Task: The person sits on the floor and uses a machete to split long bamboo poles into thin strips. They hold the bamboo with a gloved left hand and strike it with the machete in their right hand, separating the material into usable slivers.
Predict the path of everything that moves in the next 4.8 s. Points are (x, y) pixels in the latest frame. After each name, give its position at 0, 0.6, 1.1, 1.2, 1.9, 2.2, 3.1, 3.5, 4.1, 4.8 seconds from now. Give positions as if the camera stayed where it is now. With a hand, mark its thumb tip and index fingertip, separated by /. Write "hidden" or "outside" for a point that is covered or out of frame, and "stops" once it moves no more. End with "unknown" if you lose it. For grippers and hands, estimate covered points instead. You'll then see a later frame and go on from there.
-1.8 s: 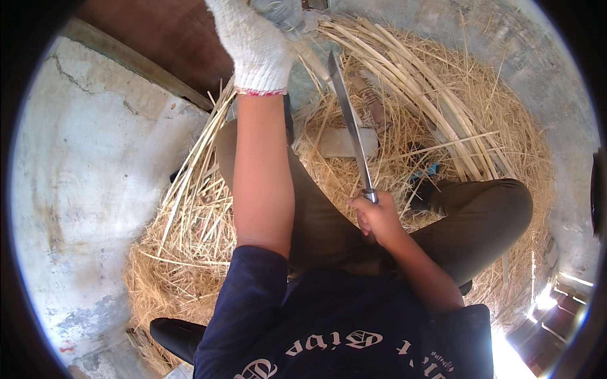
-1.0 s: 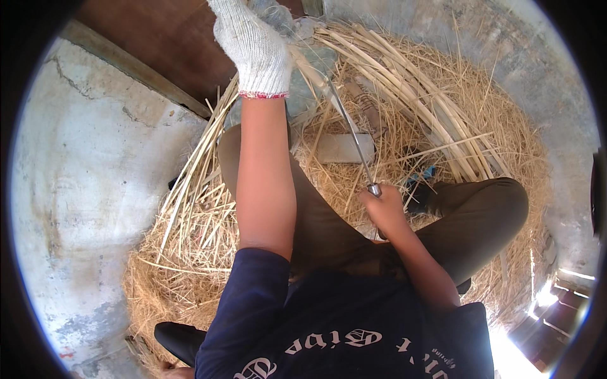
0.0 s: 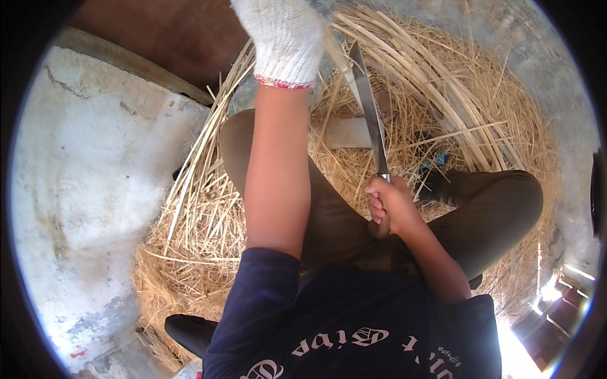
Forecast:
steel machete with wooden handle: (373, 128) (437, 102) (366, 117) (380, 103) (382, 102) (363, 128) (366, 124) (364, 124) (364, 127) (365, 121)
long flat bamboo strip: (323, 33) (303, 42) (292, 17) (295, 18) (298, 17) (293, 24) (295, 38) (286, 31) (291, 36) (307, 49)
right hand: (369, 186)/(379, 195) (382, 183)/(386, 189) (368, 187)/(383, 199) (372, 184)/(384, 197) (368, 179)/(382, 194) (366, 179)/(374, 191) (373, 175)/(379, 182) (368, 177)/(377, 187) (368, 173)/(377, 184) (369, 169)/(374, 179)

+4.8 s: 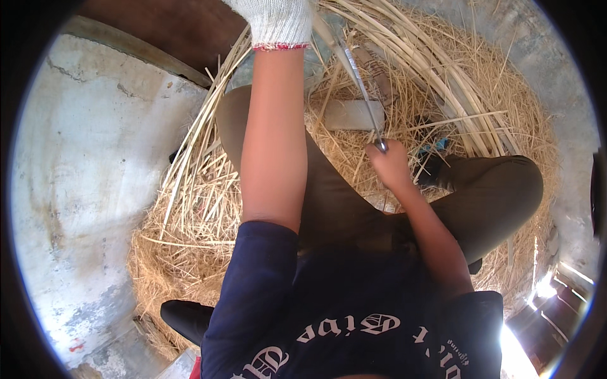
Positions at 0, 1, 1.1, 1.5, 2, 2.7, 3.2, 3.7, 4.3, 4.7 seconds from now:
steel machete with wooden handle: (367, 101) (376, 125) (377, 126) (369, 87) (372, 120) (352, 100) (360, 102) (373, 122) (376, 138) (375, 124)
long flat bamboo strip: (315, 21) outside (300, 1) (315, 2) (315, 9) (324, 14) (331, 14) (326, 5) (341, 26) (344, 22)

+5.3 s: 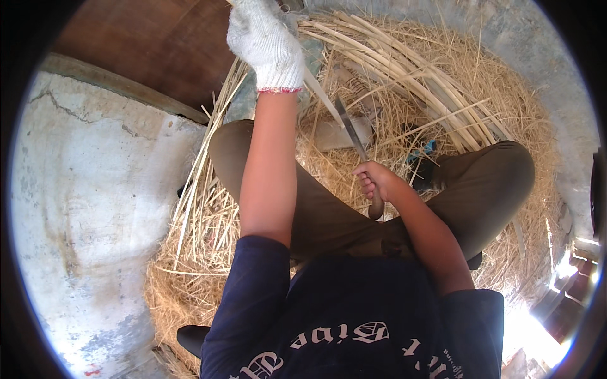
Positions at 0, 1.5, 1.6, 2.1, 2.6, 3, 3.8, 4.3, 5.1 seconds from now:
steel machete with wooden handle: (357, 143) (403, 122) (397, 115) (375, 113) (350, 110) (352, 105) (333, 94) (314, 126) (396, 90)
long flat bamboo strip: (294, 59) (205, 137) (199, 137) (277, 49) (261, 48) (258, 42) (262, 53) (233, 51) (266, 40)
left hand: outside/(255, 6) (46, 279)/(74, 276) (36, 250)/(74, 251) (210, 17)/(252, 28) (178, 31)/(233, 20) (181, 25)/(237, 17) (193, 34)/(232, 26) (123, 48)/(181, 20) (162, 20)/(222, 18)
right hand: (356, 171)/(363, 177) (382, 144)/(385, 150) (379, 140)/(382, 146) (359, 150)/(365, 156) (347, 162)/(357, 172) (350, 161)/(359, 174) (335, 168)/(343, 184) (332, 176)/(341, 188) (350, 158)/(357, 171)

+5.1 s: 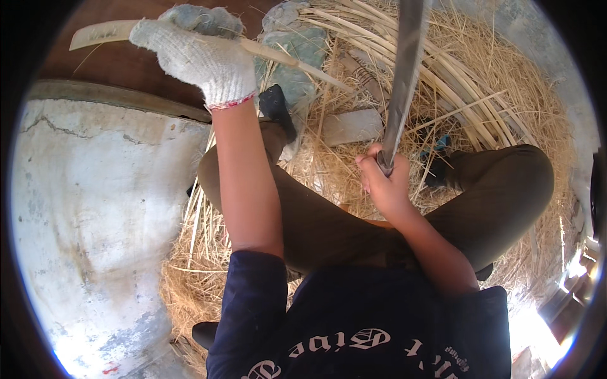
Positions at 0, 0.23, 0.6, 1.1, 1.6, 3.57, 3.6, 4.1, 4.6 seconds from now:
steel machete with wooden handle: (404, 85) (341, 111) (380, 80) (419, 77) (399, 83) (347, 124) (341, 119) stops
long flat bamboo strip: (246, 45) (258, 38) (254, 37) (258, 39) (256, 43) (244, 45) (244, 46) (241, 46) (236, 48)
left hand: (122, 49)/(193, 28) (131, 33)/(206, 22) (119, 40)/(200, 31) (115, 53)/(196, 39) (111, 62)/(190, 42) (110, 61)/(187, 48) (111, 61)/(188, 48) (112, 58)/(192, 47) (109, 66)/(187, 51)
right hand: (356, 162)/(364, 175) (352, 168)/(359, 177) (354, 165)/(363, 176) (364, 157)/(370, 165) (357, 166)/(365, 180) (350, 174)/(359, 187) (350, 173)/(360, 186) (353, 173)/(364, 185) (347, 178)/(361, 185)

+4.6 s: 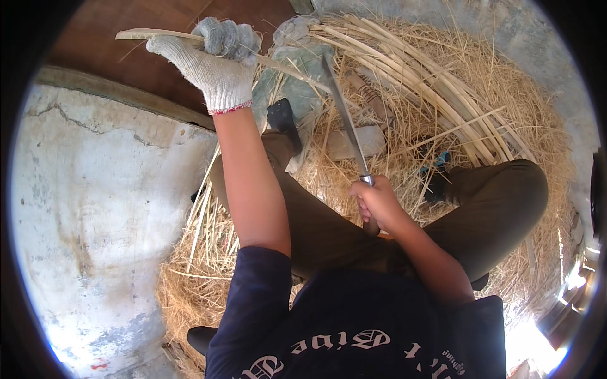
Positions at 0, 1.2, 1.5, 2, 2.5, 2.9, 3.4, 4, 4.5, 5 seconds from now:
steel machete with wooden handle: (350, 131) (361, 137) (378, 100) (357, 101) (372, 99) (347, 104) (358, 102) (347, 136) (343, 132) (340, 126)
left hand: (139, 59)/(212, 56) (143, 52)/(217, 50) (140, 56)/(213, 54) (145, 53)/(214, 49) (152, 55)/(207, 47) (146, 51)/(212, 49) (146, 49)/(214, 49) (157, 47)/(214, 34) (161, 48)/(215, 38) (158, 45)/(216, 40)
right hand: (351, 189)/(363, 196) (354, 180)/(361, 190) (363, 178)/(369, 192) (357, 179)/(363, 190) (353, 181)/(359, 194) (354, 181)/(360, 193) (355, 180)/(362, 192) (351, 185)/(358, 194) stops

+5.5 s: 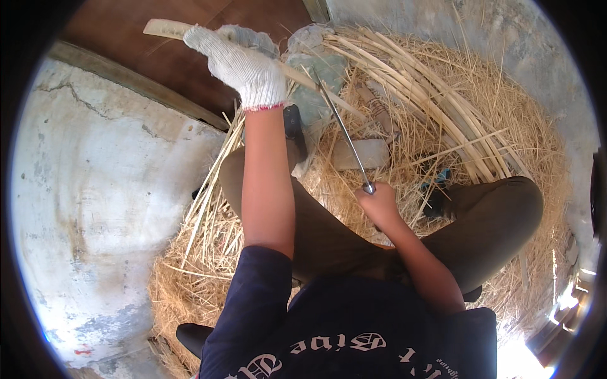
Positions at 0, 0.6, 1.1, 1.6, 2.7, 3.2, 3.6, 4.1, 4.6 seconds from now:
steel machete with wooden handle: (347, 139) (354, 144) (374, 119) (393, 121) (349, 140) (345, 141) (347, 140) (352, 137) (353, 140)
left hand: (184, 40)/(238, 42) (180, 40)/(238, 46) (176, 48)/(244, 55) (178, 43)/(255, 58) (172, 47)/(236, 56) (175, 49)/(233, 50) (184, 34)/(236, 41) (183, 37)/(239, 48) (186, 41)/(249, 54)
right hand: (360, 193)/(367, 201) (358, 198)/(366, 208) (363, 209)/(377, 210) (365, 188)/(370, 199) (360, 192)/(366, 204) (356, 195)/(362, 205) (356, 193)/(363, 204) (362, 189)/(366, 197) (361, 188)/(368, 201)

